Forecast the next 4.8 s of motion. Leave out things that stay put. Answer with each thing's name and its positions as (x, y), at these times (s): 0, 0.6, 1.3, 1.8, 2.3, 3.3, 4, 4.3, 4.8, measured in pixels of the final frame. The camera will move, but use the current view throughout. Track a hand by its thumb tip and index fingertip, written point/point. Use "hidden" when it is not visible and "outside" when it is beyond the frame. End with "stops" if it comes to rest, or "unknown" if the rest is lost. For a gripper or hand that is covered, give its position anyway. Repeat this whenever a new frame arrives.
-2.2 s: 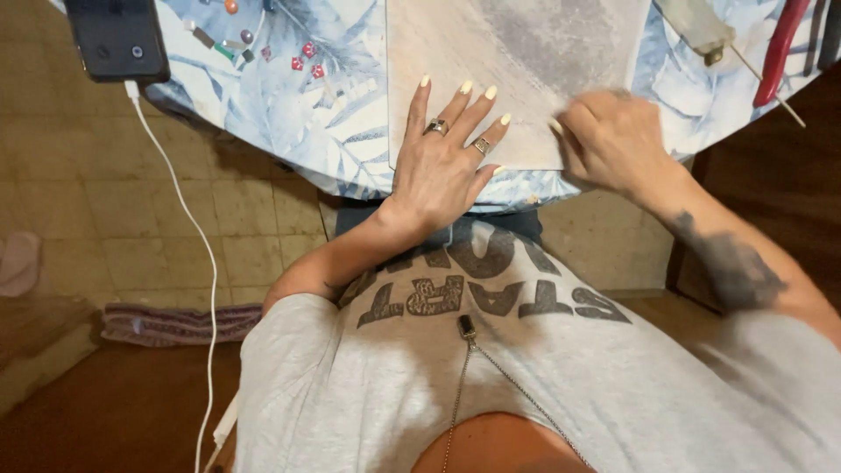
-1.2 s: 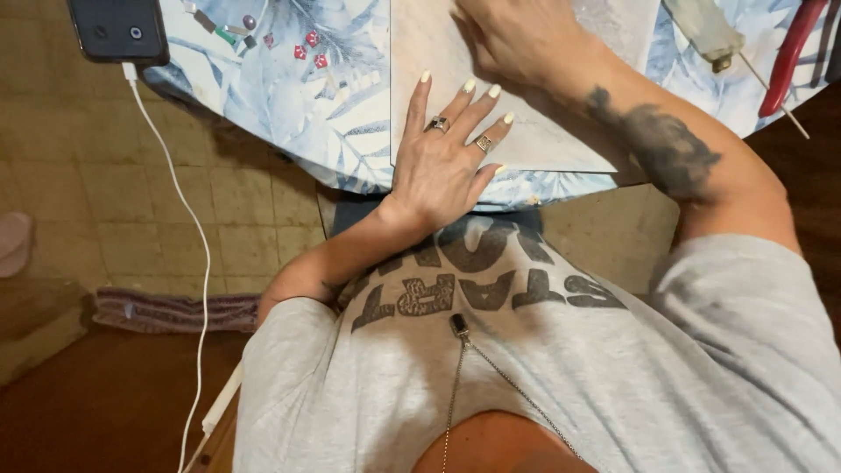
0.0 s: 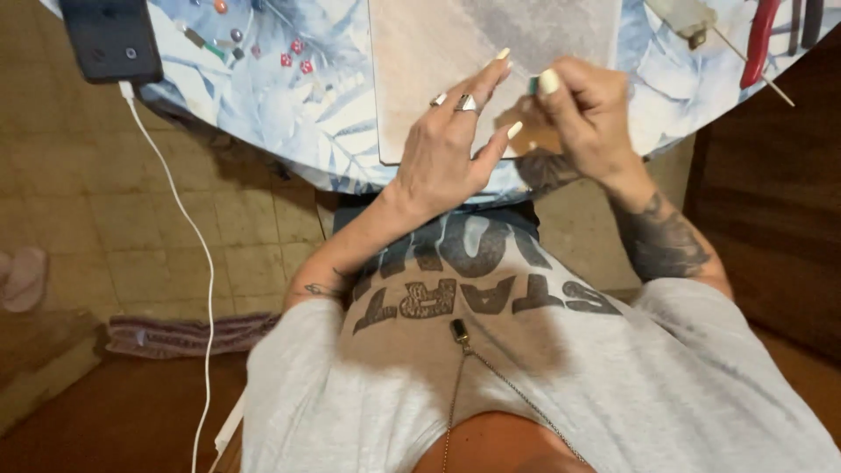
small green mosaic tile: (534, 85) (512, 87) (515, 105) (496, 87) (506, 72) (518, 72) stops
white glue bottle with brown nozzle: hidden hidden hidden hidden (731, 6) (702, 29) (704, 35) (697, 32) (703, 37)
left hand: (509, 126)/(501, 60) (503, 112)/(512, 64) (523, 117)/(524, 105) (508, 100)/(509, 70) (518, 84)/(511, 58) (514, 82)/(502, 73) (512, 83)/(500, 76) (512, 82)/(507, 62) (512, 82)/(503, 68)
right hand: (547, 80)/(540, 108) (527, 82)/(516, 113) (543, 84)/(529, 78) unknown

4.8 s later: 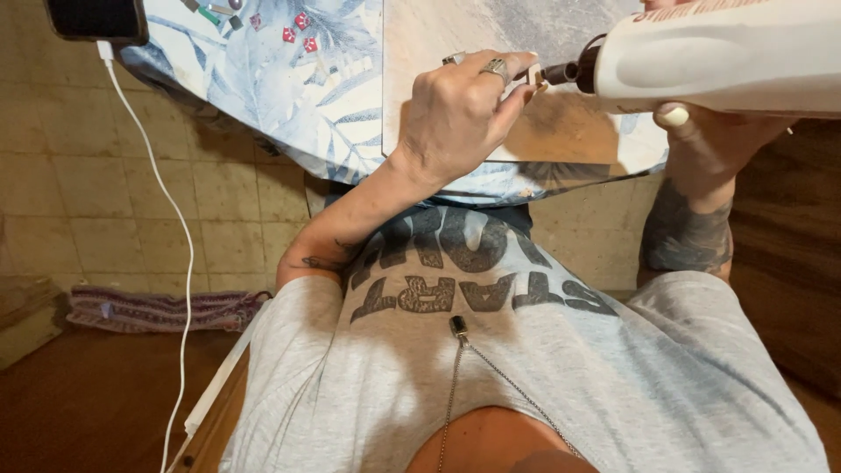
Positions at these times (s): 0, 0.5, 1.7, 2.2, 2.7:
small green mosaic tile: (534, 75) (536, 73) (534, 80) (525, 93) (480, 28)
white glue bottle with brown nozzle: (716, 59) (715, 61) (710, 64) (736, 25) outside
left hand: (526, 86)/(519, 71) (527, 84)/(515, 78) (524, 91)/(502, 101) (529, 111)/(530, 89) (458, 42)/(511, 21)
right hand: (667, 103)/(820, 85) (660, 104)/(811, 77) (711, 99)/(771, 45) unknown

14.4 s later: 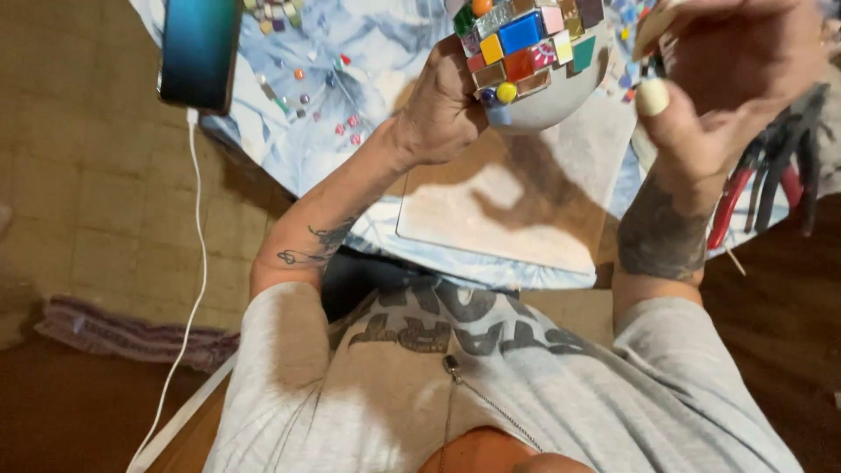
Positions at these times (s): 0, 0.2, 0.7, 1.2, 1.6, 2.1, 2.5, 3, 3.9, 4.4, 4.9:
small green mosaic tile: (583, 54) (561, 37) (538, 41) (542, 41) (537, 42) (531, 49) (530, 50) (527, 51) (528, 52) (524, 66) (532, 81)
round vessel decorated with colorful mosaic tiles: (528, 53) (517, 21) (492, 29) (494, 35) (492, 33) (491, 32) (492, 33) (489, 33) (492, 36) (495, 42) (502, 53)
left hand: (521, 96)/(534, 41) (517, 79)/(532, 40) (511, 83)/(514, 35) (511, 87)/(517, 49) (511, 88)/(514, 50) (505, 77)/(513, 50) (509, 84)/(513, 55) (512, 87)/(516, 55) (496, 76)/(510, 58) (508, 99)/(512, 57) (511, 107)/(517, 65)
right hand: (648, 73)/(689, 10) (619, 46)/(645, 3) (559, 48)/(579, 10) (547, 43)/(565, 19) (544, 43)/(565, 21) (530, 48)/(561, 31) (527, 51)/(560, 35) (547, 58)/(564, 33) (555, 61)/(539, 46) (672, 28)/(677, 8) (621, 83)/(610, 34)

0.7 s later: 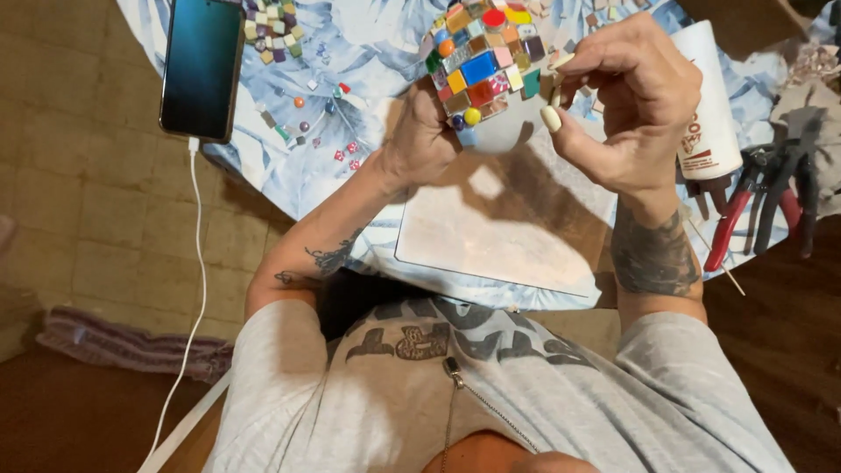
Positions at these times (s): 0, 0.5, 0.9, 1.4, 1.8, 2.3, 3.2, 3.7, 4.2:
small green mosaic tile: (531, 84) (534, 91) (529, 91) (524, 96) (523, 98) (520, 98) (520, 101) (517, 109) (526, 123)
round vessel decorated with colorful mosaic tiles: (486, 72) (489, 78) (486, 75) (485, 75) (486, 75) (484, 76) (487, 78) (489, 86) (496, 95)
left hand: (505, 123)/(507, 79) (506, 127)/(511, 92) (505, 127)/(508, 92) (500, 117)/(507, 92) (503, 123)/(507, 97) (506, 127)/(509, 98) (490, 115)/(504, 100) (502, 140)/(506, 101) (506, 147)/(511, 107)
right hand: (550, 98)/(569, 64) (539, 93)/(556, 71) (536, 92)/(556, 73) (522, 96)/(553, 81) (519, 98)/(551, 84) (540, 106)/(556, 82) (547, 110)/(531, 96) (659, 90)/(663, 70) (610, 145)/(599, 93)

